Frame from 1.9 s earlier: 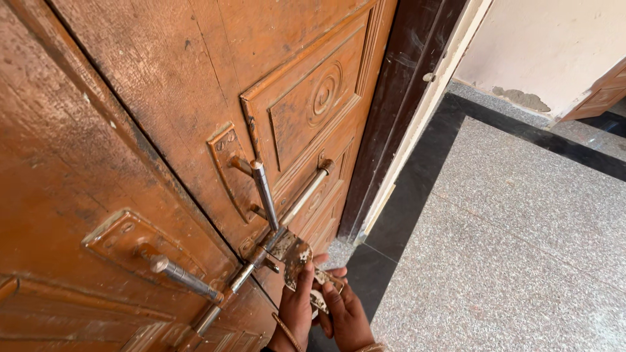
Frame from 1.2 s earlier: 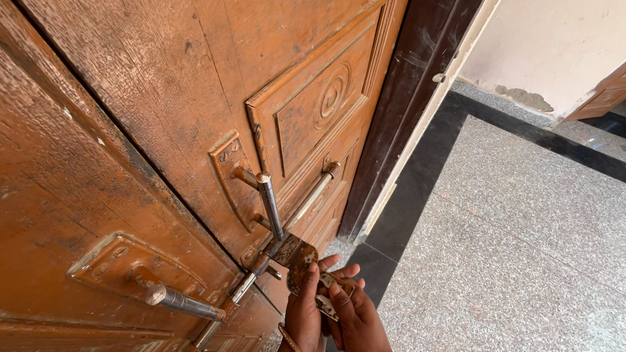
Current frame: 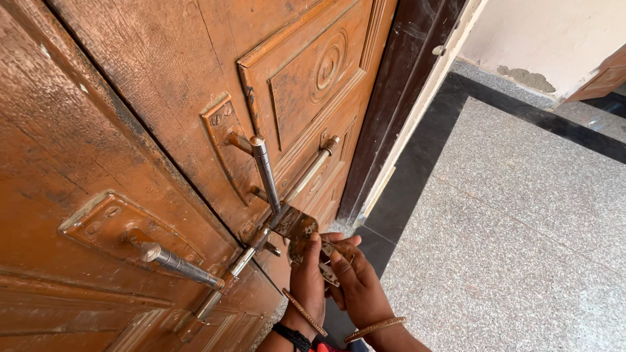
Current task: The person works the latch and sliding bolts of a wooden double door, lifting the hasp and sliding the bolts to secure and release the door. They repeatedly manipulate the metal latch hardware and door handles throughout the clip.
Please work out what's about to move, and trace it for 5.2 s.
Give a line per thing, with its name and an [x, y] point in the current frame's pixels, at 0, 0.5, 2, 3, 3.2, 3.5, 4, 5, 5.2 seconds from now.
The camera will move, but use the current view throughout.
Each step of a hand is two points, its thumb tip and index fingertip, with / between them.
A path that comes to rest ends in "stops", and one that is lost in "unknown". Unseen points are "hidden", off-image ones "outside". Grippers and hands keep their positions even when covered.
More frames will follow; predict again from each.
metal sliding bolt with hasp: [291, 222] [289, 225] [287, 217] [289, 211] [289, 213] [292, 215] [292, 209] stops
left hand: [310, 234]/[340, 238] [308, 244]/[324, 257] [308, 228]/[328, 230] [309, 220]/[327, 229] [313, 223]/[330, 236] [315, 228]/[328, 243] [314, 216]/[330, 224] [314, 211]/[331, 218] [316, 215]/[334, 227]
right hand: [337, 252]/[326, 250] [323, 258]/[310, 261] [332, 247]/[323, 250] [333, 240]/[326, 245] [338, 251]/[330, 252] [330, 254]/[323, 259] [339, 236]/[331, 244] [342, 229]/[336, 241] [340, 242]/[335, 249]

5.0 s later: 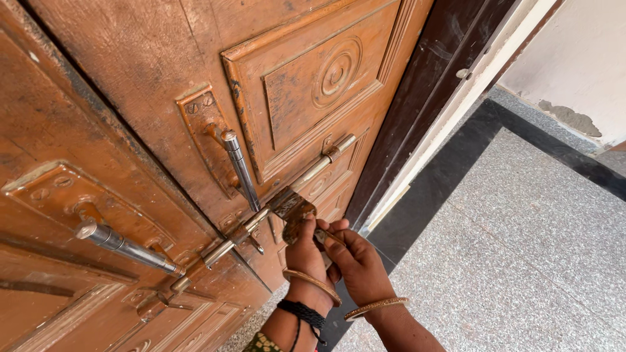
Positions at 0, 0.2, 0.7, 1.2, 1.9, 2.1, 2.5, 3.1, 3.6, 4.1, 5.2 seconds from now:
metal sliding bolt with hasp: [287, 203] [288, 205] [287, 200] [293, 203] [296, 194] [297, 195] [298, 199] [301, 193] [300, 193] [302, 193] [306, 195]
left hand: [307, 215]/[321, 226] [308, 220]/[324, 235] [305, 209]/[321, 219] [314, 219]/[326, 236] [316, 206]/[335, 219] [319, 211]/[333, 226] [317, 217]/[331, 235] [324, 208]/[338, 225] [325, 207]/[338, 223] [325, 209]/[338, 226] [326, 210]/[336, 229]
right hand: [330, 240]/[323, 250] [328, 251]/[322, 257] [332, 232]/[325, 245] [331, 249]/[326, 241] [341, 230]/[330, 230] [338, 240]/[331, 237] [334, 244]/[328, 244] [344, 239]/[338, 246] [345, 237]/[337, 244] [343, 239]/[338, 249] [341, 241]/[337, 250]

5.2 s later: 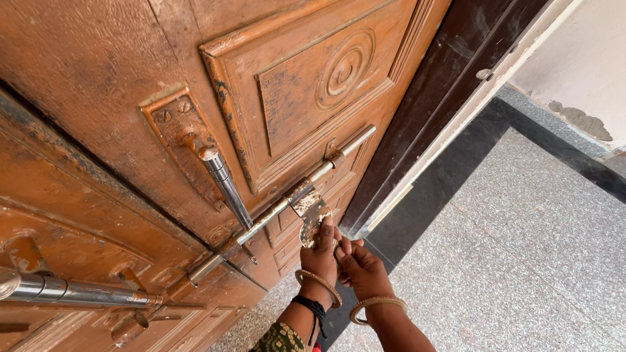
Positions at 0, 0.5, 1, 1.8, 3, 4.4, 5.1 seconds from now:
metal sliding bolt with hasp: [305, 200] [306, 196] [306, 201] [321, 177] stops
left hand: [327, 218]/[337, 238] [330, 211]/[346, 229] [330, 216]/[341, 239] [344, 193]/[358, 208] [313, 233]/[316, 227] [259, 247]/[260, 214] [194, 234]/[190, 179]
right hand: [341, 250]/[336, 260] [355, 243]/[349, 254] [345, 251]/[341, 262] [365, 224]/[360, 234] [346, 229]/[339, 222] [305, 201]/[330, 183] [309, 202]/[335, 184]

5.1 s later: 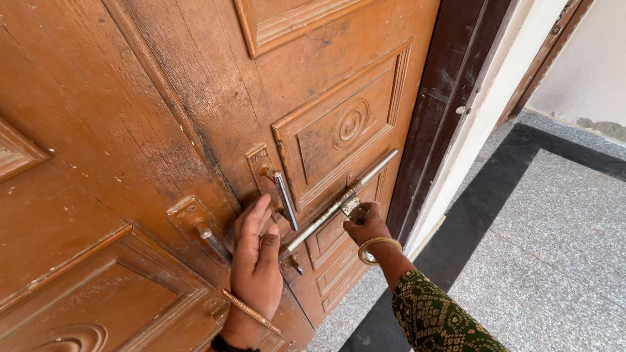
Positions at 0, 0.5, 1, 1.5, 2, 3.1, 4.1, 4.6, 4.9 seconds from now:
metal sliding bolt with hasp: [350, 203] [348, 204] [348, 202] [345, 201] [342, 199] [337, 192] [319, 218] [317, 224] [317, 225]
left hand: [273, 225]/[266, 196] [266, 184]/[291, 189] [265, 178]/[289, 192] [274, 181]/[288, 195] [282, 173]/[290, 196] [277, 159]/[286, 180] [294, 200]/[291, 179] [286, 213]/[292, 186] [281, 223]/[283, 184]
right hand: [343, 223]/[363, 207] [341, 223]/[362, 207] [342, 219]/[365, 208] [340, 220]/[358, 200] [340, 216]/[357, 200] [336, 208]/[352, 193] [317, 235]/[337, 218] [316, 242]/[334, 223] [323, 244]/[333, 223]

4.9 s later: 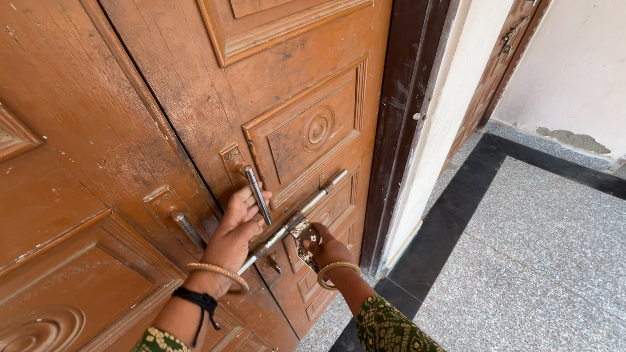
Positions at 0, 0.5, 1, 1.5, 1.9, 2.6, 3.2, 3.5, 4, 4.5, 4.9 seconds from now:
metal sliding bolt with hasp: [299, 226] [308, 229] [312, 230] [316, 232] [318, 230] [322, 232] [320, 235] [318, 234] [318, 237] stops
left hand: [260, 217]/[262, 183] [311, 305]/[317, 287] [306, 273]/[317, 273] [312, 251]/[332, 239] [317, 249]/[339, 237] [320, 250]/[342, 242] [317, 253]/[339, 244] [320, 262]/[343, 250] [318, 259]/[338, 252] stops
right hand: [305, 243]/[315, 224] [318, 238]/[323, 229] [325, 222]/[326, 234] [326, 229]/[332, 238] [326, 227]/[338, 239] [331, 230]/[337, 239] [326, 231]/[332, 239] [325, 232]/[337, 241] [325, 234]/[330, 240] stops

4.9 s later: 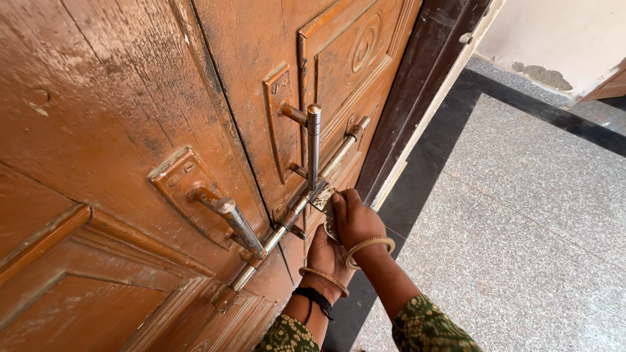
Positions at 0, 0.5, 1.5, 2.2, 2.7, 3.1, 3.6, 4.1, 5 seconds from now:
metal sliding bolt with hasp: [322, 196] [322, 195] [317, 197] [317, 199] [313, 195] [314, 195] [313, 194] [308, 197] [307, 198]
left hand: [322, 221]/[347, 210] [324, 222]/[348, 214] [319, 224]/[342, 213] [316, 224]/[342, 214] [318, 219]/[341, 207] [315, 221]/[340, 212] [318, 215]/[337, 205] [305, 215]/[327, 208] [312, 193]/[324, 188]
right hand: [336, 195]/[342, 199] [337, 195]/[342, 198] [332, 196]/[339, 201] [333, 199]/[336, 203] [327, 194]/[338, 201] [329, 198]/[338, 203] [327, 196]/[338, 202] [325, 201]/[335, 206] [351, 232]/[343, 217]

